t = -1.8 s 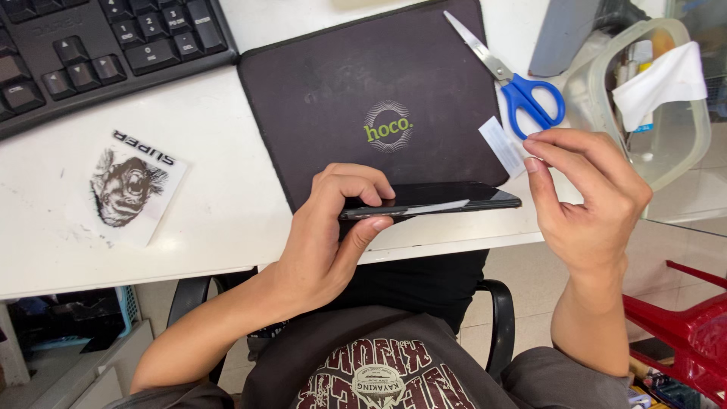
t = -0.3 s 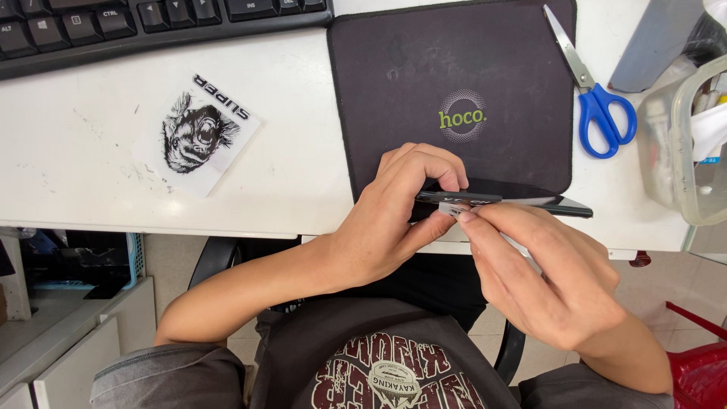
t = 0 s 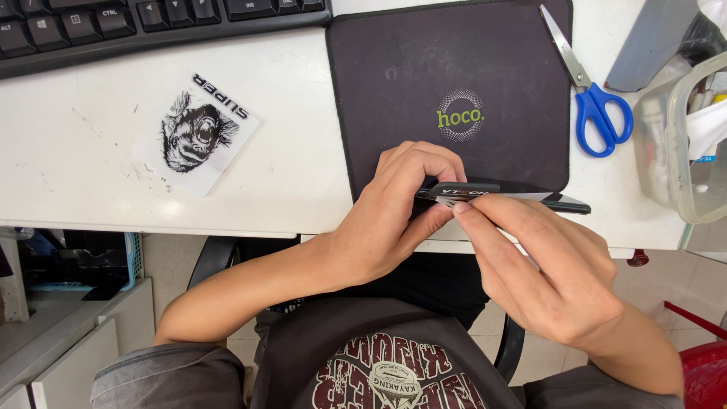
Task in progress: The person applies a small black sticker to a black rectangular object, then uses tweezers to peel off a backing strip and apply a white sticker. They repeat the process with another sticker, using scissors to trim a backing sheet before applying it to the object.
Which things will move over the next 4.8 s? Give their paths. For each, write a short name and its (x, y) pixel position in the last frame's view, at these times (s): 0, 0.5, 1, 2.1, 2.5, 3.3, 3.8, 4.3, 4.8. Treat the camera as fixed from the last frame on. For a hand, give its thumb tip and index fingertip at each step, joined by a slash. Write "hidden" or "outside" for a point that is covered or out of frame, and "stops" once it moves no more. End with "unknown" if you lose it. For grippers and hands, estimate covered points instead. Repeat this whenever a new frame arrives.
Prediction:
black phone with yellow tape: (500, 198) (502, 198) (479, 204) (476, 212) (471, 195) (445, 298) (400, 348) (394, 385) (392, 393)
small black VTECH pry card: (466, 190) (467, 188) (468, 185) (468, 180) (448, 196) (460, 176) (564, 114) stops
white paper strip printed CURVED GLASS: (479, 216) hidden hidden (488, 244) (494, 238) (461, 231) (463, 301) (458, 326) (451, 341)
white paper strip with fine print: (523, 197) (530, 200) hidden hidden hidden (464, 276) (443, 337) (436, 369) (431, 380)
left hand: (459, 210)/(453, 184) (455, 209)/(454, 182) (453, 211)/(451, 187) (454, 215)/(454, 191) (445, 201)/(447, 169) (429, 278)/(432, 240) (411, 325)/(411, 282) (410, 358)/(410, 320) (410, 369)/(404, 331)
right hand: (483, 217)/(474, 196) (481, 214)/(462, 191) (464, 223)/(447, 206) (462, 230)/(438, 216) (447, 251)/(435, 219) (456, 165)/(447, 142) (521, 257)/(513, 230) (431, 325)/(429, 325) (424, 339)/(427, 341)

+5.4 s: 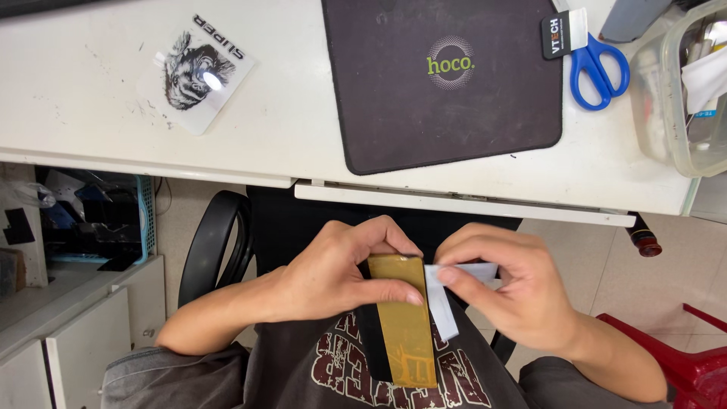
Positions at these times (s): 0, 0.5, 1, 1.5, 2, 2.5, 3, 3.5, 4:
black phone with yellow tape: (396, 319) (388, 332) (390, 322) (392, 296) (395, 261) (396, 250) (394, 261) (404, 251) (438, 85)
white paper strip printed CURVED GLASS: (463, 273) (457, 288) (455, 280) (451, 258) (450, 207) (455, 199) (466, 212) (484, 208) (538, 11)
white paper strip with fine print: (441, 309) (432, 329) (434, 314) (443, 302) (435, 247) (456, 243) (463, 265) (474, 259) (501, 74)
left hand: (413, 303)/(408, 258) (405, 309)/(397, 272) (404, 303)/(395, 262) (398, 277)/(390, 239) (401, 222)/(390, 193) (404, 210)/(382, 188) (416, 208)/(397, 191) (441, 197)/(417, 175) (472, 2)/outside
right hand: (447, 273)/(443, 264) (427, 285)/(425, 291) (425, 281)/(423, 283) (434, 283)/(431, 243) (437, 244)/(434, 236) (438, 237)/(439, 232) (441, 263)/(444, 254) (449, 253)/(453, 248) (499, 78)/(481, 87)

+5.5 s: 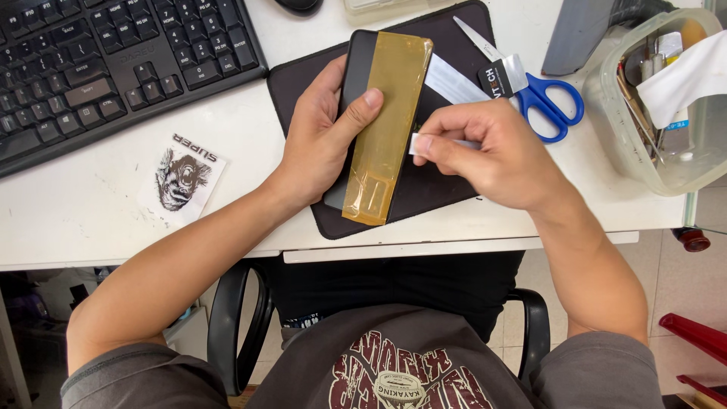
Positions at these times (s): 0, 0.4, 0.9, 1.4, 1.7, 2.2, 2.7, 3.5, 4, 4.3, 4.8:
black phone with yellow tape: (378, 127) (380, 126) (379, 125) (382, 127) (383, 128) (383, 131) (387, 132) (385, 136) (387, 140) (394, 161) (374, 141)
white paper strip printed CURVED GLASS: (457, 84) (459, 79) (461, 81) (461, 86) (464, 91) (465, 97) (465, 103) (463, 110) (470, 123) (481, 170) (447, 158)
white paper strip with fine print: (443, 144) (450, 133) (449, 129) (441, 142) (441, 143) (438, 150) (444, 154) (443, 160) (518, 159) (550, 142) (474, 121)
left hand: (379, 93)/(382, 57) (378, 93)/(380, 58) (377, 96)/(376, 62) (380, 98)/(374, 64) (381, 100)/(375, 60) (382, 100)/(385, 62) (387, 101)/(389, 65) (387, 105)/(389, 69) (412, 146)/(392, 72) (426, 211)/(386, 80) (395, 179)/(371, 63)
right hand: (420, 143)/(421, 160) (428, 127)/(428, 143) (429, 118)/(427, 131) (418, 133)/(419, 150) (420, 137)/(422, 152) (425, 148)/(419, 160) (428, 153)/(422, 158) (421, 161)/(417, 167) (517, 160)/(506, 163) (552, 130)/(529, 138) (478, 120)/(461, 114)

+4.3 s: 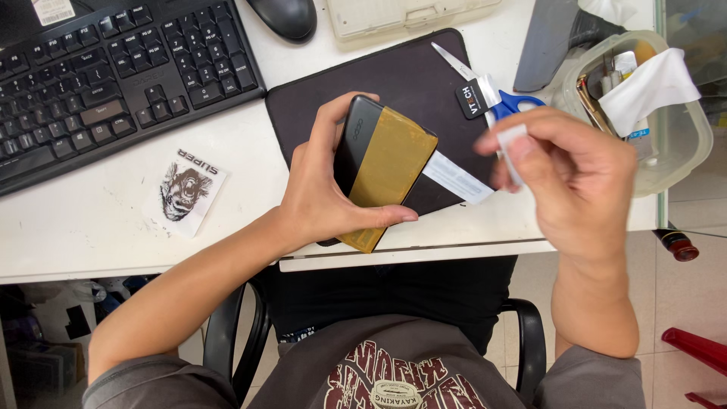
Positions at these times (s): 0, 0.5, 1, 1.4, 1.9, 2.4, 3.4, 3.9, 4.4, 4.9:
black phone with yellow tape: (379, 173) (362, 156) (379, 158) (389, 161) (379, 186) (364, 194) (346, 206) (368, 222) (381, 265) (391, 269)
white paper strip printed CURVED GLASS: (458, 178) (429, 169) (433, 183) (451, 205) (438, 235) (426, 242) (438, 199) (450, 200) hidden hidden
white paper strip with fine print: (512, 150) (450, 135) (466, 146) (486, 164) (478, 192) (498, 196) (469, 144) (461, 154) stops
left hand: (411, 218)/(369, 101) (382, 190)/(357, 87) (392, 186)/(379, 82) (410, 195)/(387, 69) (411, 217)/(383, 132) (389, 218)/(354, 143) (372, 222)/(345, 188) (389, 233)/(344, 185) (406, 266)/(363, 217) (417, 270)/(374, 228)
right hand: (518, 140)/(500, 148) (456, 134)/(441, 129) (457, 124)/(443, 120) (484, 140)/(466, 127) (481, 176)/(465, 159) (499, 177)/(493, 163) (472, 142)/(471, 123) (507, 163)/(504, 152) (398, 286)/(378, 252) (421, 284)/(416, 270)

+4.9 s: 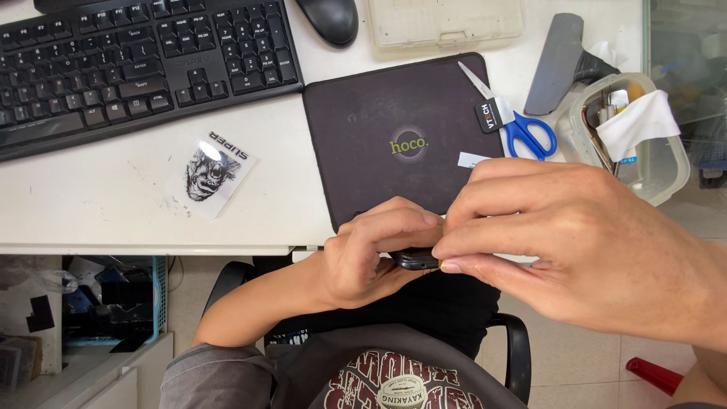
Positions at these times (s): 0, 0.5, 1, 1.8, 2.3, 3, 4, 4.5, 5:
black phone with yellow tape: (429, 257) (436, 248) (429, 244) (402, 208) (403, 209) (388, 203) (410, 210) stops
small black VTECH pry card: (494, 114) (494, 114) (494, 114) (494, 114) (475, 118) (469, 114) stops
white paper strip printed CURVED GLASS: hidden hidden (507, 221) (484, 201) (483, 202) (461, 199) (492, 215) (485, 213) (485, 214)
curved metal tweezers: hidden hidden hidden hidden hidden hidden (519, 295) (487, 272) (482, 269)
white cleaning cloth: (637, 123) (637, 123) (637, 123) (637, 123) (637, 123) (658, 135) (644, 140) stops
left hand: (447, 261)/(420, 216) (445, 256)/(420, 206) (443, 258)/(413, 210) (417, 237)/(412, 211) (417, 233)/(415, 208) (400, 218)/(391, 205) (423, 255)/(430, 229) (421, 261)/(428, 230) (421, 261)/(429, 231)
right hand: (459, 271)/(455, 258) (480, 253)/(482, 226) (463, 251)/(487, 242) (550, 144)/(555, 138) (488, 127)/(489, 107) (650, 155)/(645, 133) (519, 309)/(500, 268) (474, 285)/(473, 252) (470, 277)/(466, 245)

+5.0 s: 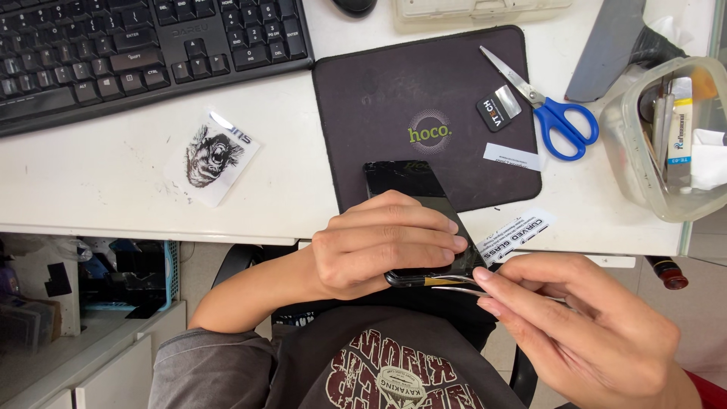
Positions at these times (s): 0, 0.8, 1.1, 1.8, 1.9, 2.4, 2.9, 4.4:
black phone with yellow tape: (423, 225) (422, 226) (421, 226) (415, 221) (415, 221) (416, 223) (426, 231) (387, 192)
white paper strip printed CURVED GLASS: (515, 235) (515, 235) (514, 234) (510, 230) (510, 229) (510, 221) (514, 216) (436, 242)
curved metal tweezers: (505, 291) (501, 287) (500, 292) (637, 377) (643, 379) (610, 357) (609, 331) (552, 179)
left hand: (438, 282)/(449, 251) (440, 281)/(449, 253) (441, 282)/(449, 253) (429, 267)/(436, 243) (429, 261)/(437, 241) (431, 256)/(432, 226) (442, 251)/(438, 212) (394, 217)/(425, 170)
right hand: (490, 296)/(490, 265) (489, 290)/(481, 268) (496, 292)/(486, 269) (635, 358)/(656, 363) (633, 395)/(674, 371) (589, 358)/(585, 337) (587, 318)/(599, 288) (542, 184)/(546, 161)

